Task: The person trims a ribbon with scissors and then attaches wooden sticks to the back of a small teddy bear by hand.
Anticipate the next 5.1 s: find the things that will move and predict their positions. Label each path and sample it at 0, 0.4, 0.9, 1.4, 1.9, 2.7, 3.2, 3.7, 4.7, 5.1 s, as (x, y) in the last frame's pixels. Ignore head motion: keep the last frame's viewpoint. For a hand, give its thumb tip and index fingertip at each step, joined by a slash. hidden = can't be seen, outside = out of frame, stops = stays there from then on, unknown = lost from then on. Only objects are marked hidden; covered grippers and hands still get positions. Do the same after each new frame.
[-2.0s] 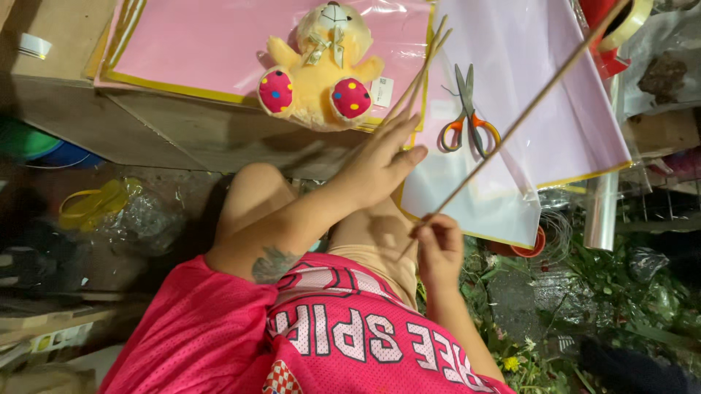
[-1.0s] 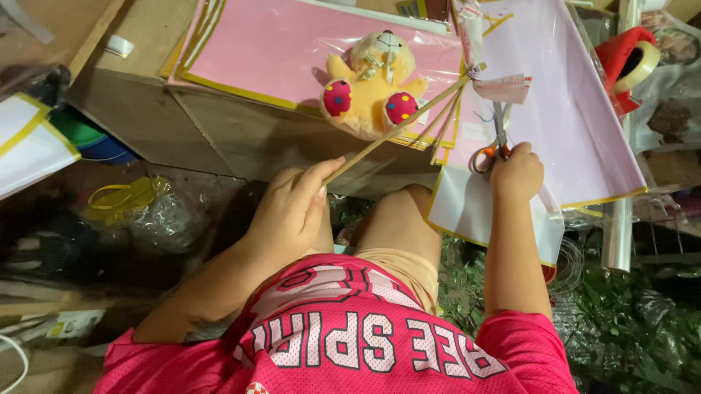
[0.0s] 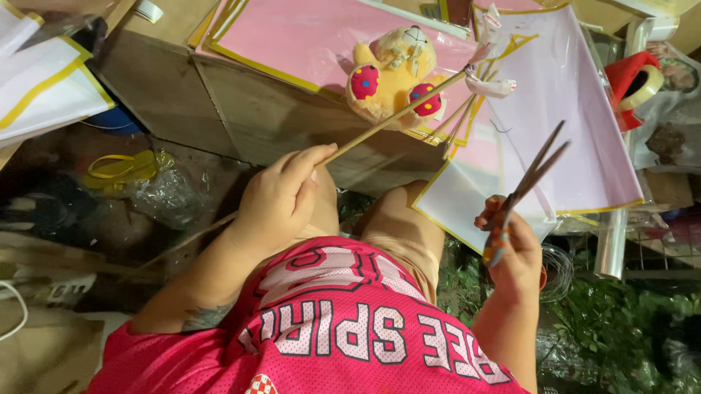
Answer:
orange-handled scissors: (513, 202) (489, 182) (490, 180) (491, 182) (489, 180) (449, 187) (447, 183) (457, 183) (515, 184) (516, 195)
long wooden stick: (312, 170) (301, 174) (303, 180) (304, 182) (302, 186) (281, 194) (288, 186) (287, 195) (311, 211) (320, 239)
white and pink ribbon: (482, 79) (467, 90) (466, 101) (467, 103) (467, 101) (393, 102) (415, 95) (419, 109) (449, 142) (469, 168)
left hand: (310, 174)/(334, 147) (306, 175)/(333, 148) (318, 180)/(346, 153) (313, 183)/(341, 158) (313, 188)/(340, 162) (273, 201)/(294, 179) (278, 198)/(299, 172) (282, 205)/(307, 180) (309, 217)/(332, 200) (325, 243)/(345, 230)
right hand: (496, 232)/(495, 208) (480, 220)/(512, 200) (483, 214)/(510, 197) (488, 215)/(512, 201) (483, 214)/(510, 199) (453, 210)/(466, 197) (446, 216)/(467, 197) (455, 210)/(475, 194) (463, 206)/(490, 196) (454, 195)/(493, 197)

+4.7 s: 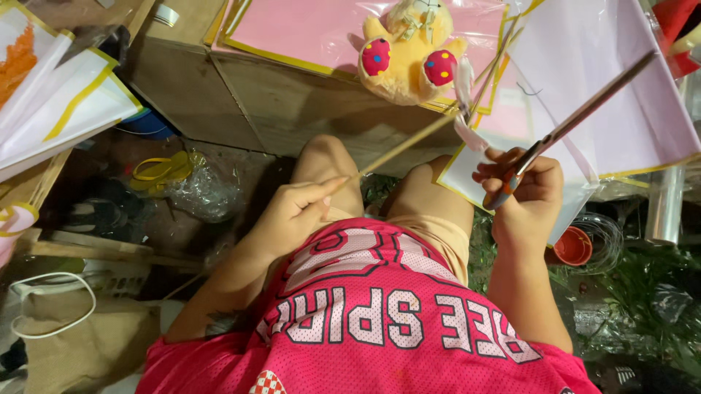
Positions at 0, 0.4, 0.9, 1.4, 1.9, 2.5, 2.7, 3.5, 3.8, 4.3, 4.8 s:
orange-handled scissors: (539, 149) (541, 160) (625, 166) (467, 171) (407, 203) (377, 181) (378, 174) (400, 194) (391, 188) stops
long wooden stick: (329, 195) (341, 222) (333, 223) (312, 179) (111, 196) (82, 231) (85, 231) (46, 270) (49, 267) (55, 257) (58, 256)
white and pink ribbon: (466, 112) (489, 137) (593, 137) (357, 155) hidden hidden hidden hidden hidden hidden hidden
left hand: (327, 201)/(348, 182) (346, 226)/(365, 212) (326, 232)/(353, 221) (309, 196)/(319, 177) outside outside outside outside outside outside outside
right hand: (484, 177)/(514, 165) (475, 167)/(517, 165) (606, 146)/(637, 168) (448, 190)/(466, 185) (404, 231)/(394, 212) (385, 200)/(374, 208) (379, 195)/(369, 195) (392, 224)/(391, 200) (386, 222)/(379, 204) (385, 218)/(381, 199) (389, 225)/(382, 198)

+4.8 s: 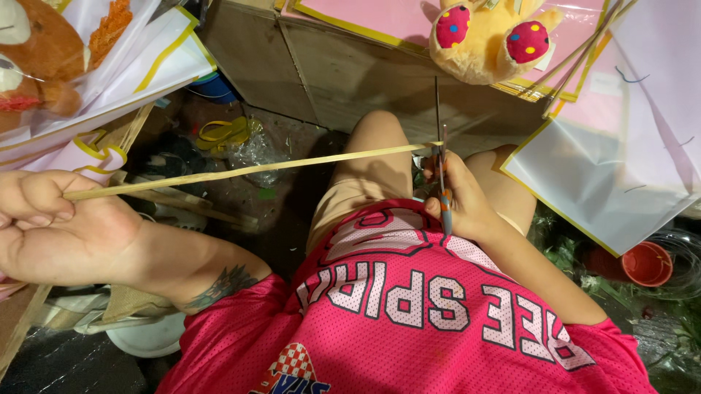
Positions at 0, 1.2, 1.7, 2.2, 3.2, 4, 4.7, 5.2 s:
orange-handled scissors: (441, 166) (456, 167) (471, 150) (447, 182) (539, 141) (551, 138) (554, 138) (556, 136)
long wooden stick: (126, 189) (132, 190) (113, 175) (284, 79) (540, 120) (542, 122) (556, 118) (564, 120)
left hand: outside/(18, 241) (3, 202)/(21, 231) outside/(14, 205) (302, 86)/(293, 70) (378, 163)/(367, 108) (395, 173)/(411, 164) (398, 177)/(414, 169) (401, 183)/(416, 174)
right hand: (431, 202)/(428, 174) (424, 191)/(446, 176) (440, 184)/(451, 166) (436, 222)/(428, 195) (516, 149)/(503, 160) (531, 146)/(518, 159) (535, 141)/(526, 157) (535, 139)/(526, 161)

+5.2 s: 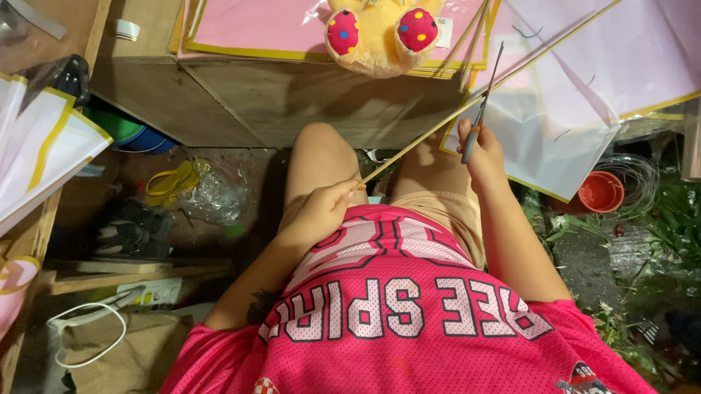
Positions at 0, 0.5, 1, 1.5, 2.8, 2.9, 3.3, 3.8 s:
right hand: (463, 116)/(464, 136) (456, 115)/(464, 132) (448, 123)/(465, 135) (449, 121)/(462, 138) (454, 127)/(474, 132) (454, 128)/(474, 132) (455, 126)/(472, 138) (458, 124)/(479, 121)

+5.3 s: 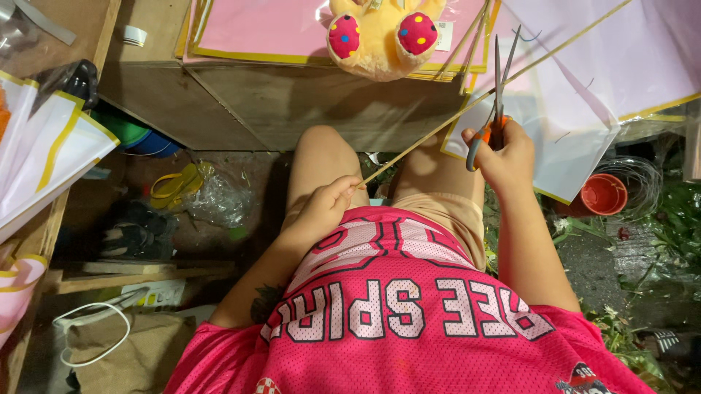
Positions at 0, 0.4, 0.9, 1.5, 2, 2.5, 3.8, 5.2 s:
orange-handled scissors: (497, 107) (526, 95) (597, 30) stops
yellow teddy bear: (381, 33) (381, 33) (381, 33) (381, 33) (381, 33) (381, 33) (381, 33) outside
long wooden stick: (490, 93) (454, 77) (469, 85) (472, 110) (481, 106) (479, 180) (465, 98) (502, 57)
left hand: (347, 190)/(362, 186) (345, 186)/(358, 180) (335, 184)/(344, 179) (314, 182)/(324, 171) (323, 190)/(333, 177) (283, 196)/(297, 203) (410, 155)/(421, 153) (362, 31)/(334, 25)
right hand: (467, 132)/(487, 139) (507, 110)/(513, 118) (492, 82)/(493, 48) (482, 101)/(484, 102) (494, 100)/(491, 99) (491, 178)/(491, 174) (467, 113)/(462, 100) (499, 96)/(497, 92)

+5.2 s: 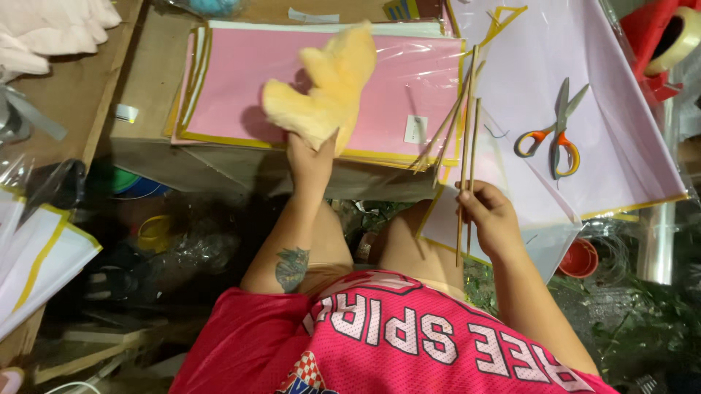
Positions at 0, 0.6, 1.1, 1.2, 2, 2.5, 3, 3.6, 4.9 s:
yellow teddy bear: (326, 90) (342, 107) (347, 106) (349, 105) (346, 108) (348, 107) (353, 106) (393, 97) (401, 131)
long wooden stick: (468, 159) (383, 191) (378, 198) (378, 199) (372, 185) (377, 184) (386, 186) (403, 227) hidden
left hand: (337, 133)/(311, 126) (356, 141)/(355, 139) (366, 132)/(360, 132) (369, 134)/(360, 134) (360, 126)/(352, 142) (366, 138)/(356, 136) (377, 144)/(355, 134) (394, 152)/(368, 121) (363, 160)/(306, 115)
right hand: (464, 194)/(464, 188) (388, 219)/(384, 214) (380, 223)/(378, 217) (377, 224)/(375, 218) (371, 185)/(374, 164) (380, 185)/(380, 163) (383, 190)/(389, 164) (411, 175)/(404, 160) (412, 180)/(407, 185)

